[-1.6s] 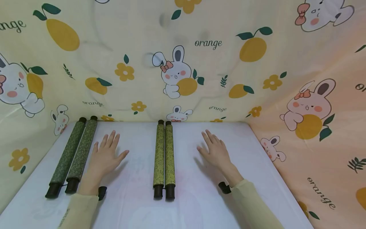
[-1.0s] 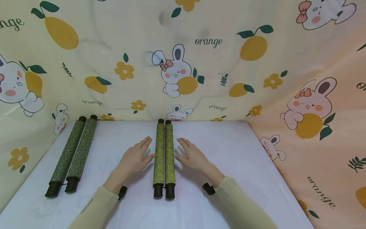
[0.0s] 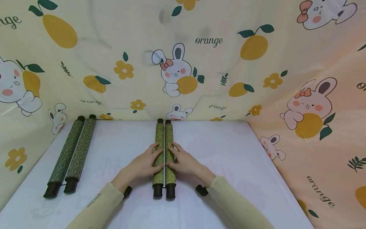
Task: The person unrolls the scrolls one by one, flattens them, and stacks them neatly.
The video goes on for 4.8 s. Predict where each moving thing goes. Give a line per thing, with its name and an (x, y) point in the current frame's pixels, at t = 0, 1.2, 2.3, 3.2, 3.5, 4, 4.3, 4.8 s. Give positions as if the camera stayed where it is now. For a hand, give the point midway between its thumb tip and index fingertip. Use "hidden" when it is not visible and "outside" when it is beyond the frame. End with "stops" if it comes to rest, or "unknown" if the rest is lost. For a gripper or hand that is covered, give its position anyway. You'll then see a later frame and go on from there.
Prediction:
left hand: (167, 156) (158, 160) (150, 160) (139, 161) (138, 161) (132, 161) (130, 163) (126, 164)
right hand: (171, 154) (180, 159) (187, 162) (197, 159) (196, 160) (202, 158) (204, 159) (207, 160)

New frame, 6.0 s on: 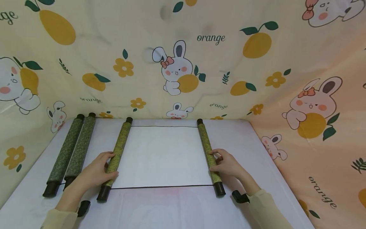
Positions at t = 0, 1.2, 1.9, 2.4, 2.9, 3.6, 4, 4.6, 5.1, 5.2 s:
yellow-green scroll: (164, 154) (163, 154) (162, 154) (163, 153) (166, 147) stops
left hand: (121, 164) (110, 164) (108, 163) (107, 164) (111, 158) (116, 158) (110, 153) (80, 144) (61, 149) (60, 150)
right hand: (213, 161) (224, 160) (222, 162) (224, 160) (225, 153) (225, 152) (217, 143) (168, 128) (126, 135) (119, 138)

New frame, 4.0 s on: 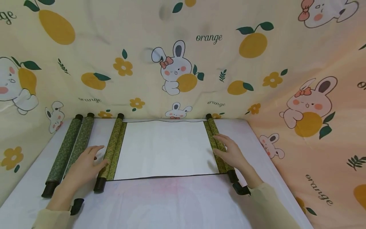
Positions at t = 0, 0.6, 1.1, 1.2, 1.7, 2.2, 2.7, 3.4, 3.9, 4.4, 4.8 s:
dark green scroll: (72, 150) (72, 150) (72, 150) (72, 150) (72, 150) (72, 150) (73, 149) (69, 145) (77, 133) (120, 121) (156, 125)
left hand: (109, 153) (79, 144) (59, 149) (58, 150) (64, 154) (67, 156) (66, 156) (64, 154) (75, 145) (121, 136) (153, 141)
right hand: (216, 142) (168, 128) (126, 135) (118, 138) (86, 157) (72, 165) (70, 165) (75, 164) (89, 156) (135, 148) (166, 145)

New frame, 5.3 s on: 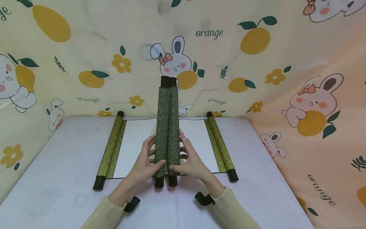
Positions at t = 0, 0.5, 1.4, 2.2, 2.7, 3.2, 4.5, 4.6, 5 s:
dark green scroll: (168, 132) (167, 134) (168, 140) (170, 138) (169, 140) (169, 138) (167, 140) (167, 140) (168, 136)
left hand: (164, 147) (160, 145) (165, 146) (161, 144) (157, 143) (157, 141) (157, 140) (156, 140) (147, 137)
right hand: (178, 147) (181, 144) (176, 146) (188, 140) (186, 139) (189, 137) (189, 138) (190, 137) (197, 134)

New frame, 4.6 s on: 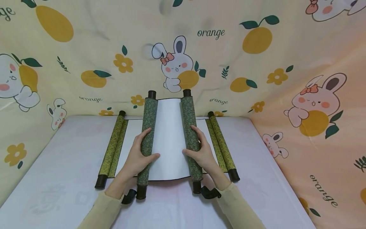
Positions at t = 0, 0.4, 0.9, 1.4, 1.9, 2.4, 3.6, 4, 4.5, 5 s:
dark green scroll: (169, 139) (169, 135) (169, 136) (168, 140) (166, 140) (164, 142) stops
left hand: (158, 140) (148, 136) (142, 133) (146, 135) (139, 135) (132, 137) (131, 134) (131, 135) (127, 134) (122, 132)
right hand: (191, 137) (198, 133) (202, 132) (198, 132) (201, 133) (203, 134) (200, 134) (201, 134) (205, 133) (208, 132)

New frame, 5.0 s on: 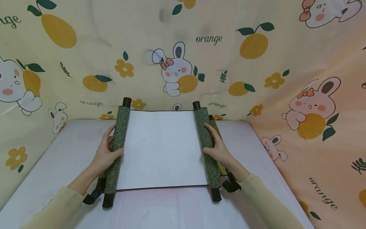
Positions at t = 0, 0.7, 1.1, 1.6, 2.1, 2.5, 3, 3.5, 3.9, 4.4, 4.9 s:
left hand: (122, 135) (126, 135) (120, 133) (116, 133) (115, 134) (114, 134) (114, 134) (116, 136) (118, 137) (113, 134) (113, 137)
right hand: (208, 135) (205, 136) (208, 134) (214, 132) (214, 130) (217, 130) (221, 129) (219, 131) (220, 132) (223, 131) (225, 131)

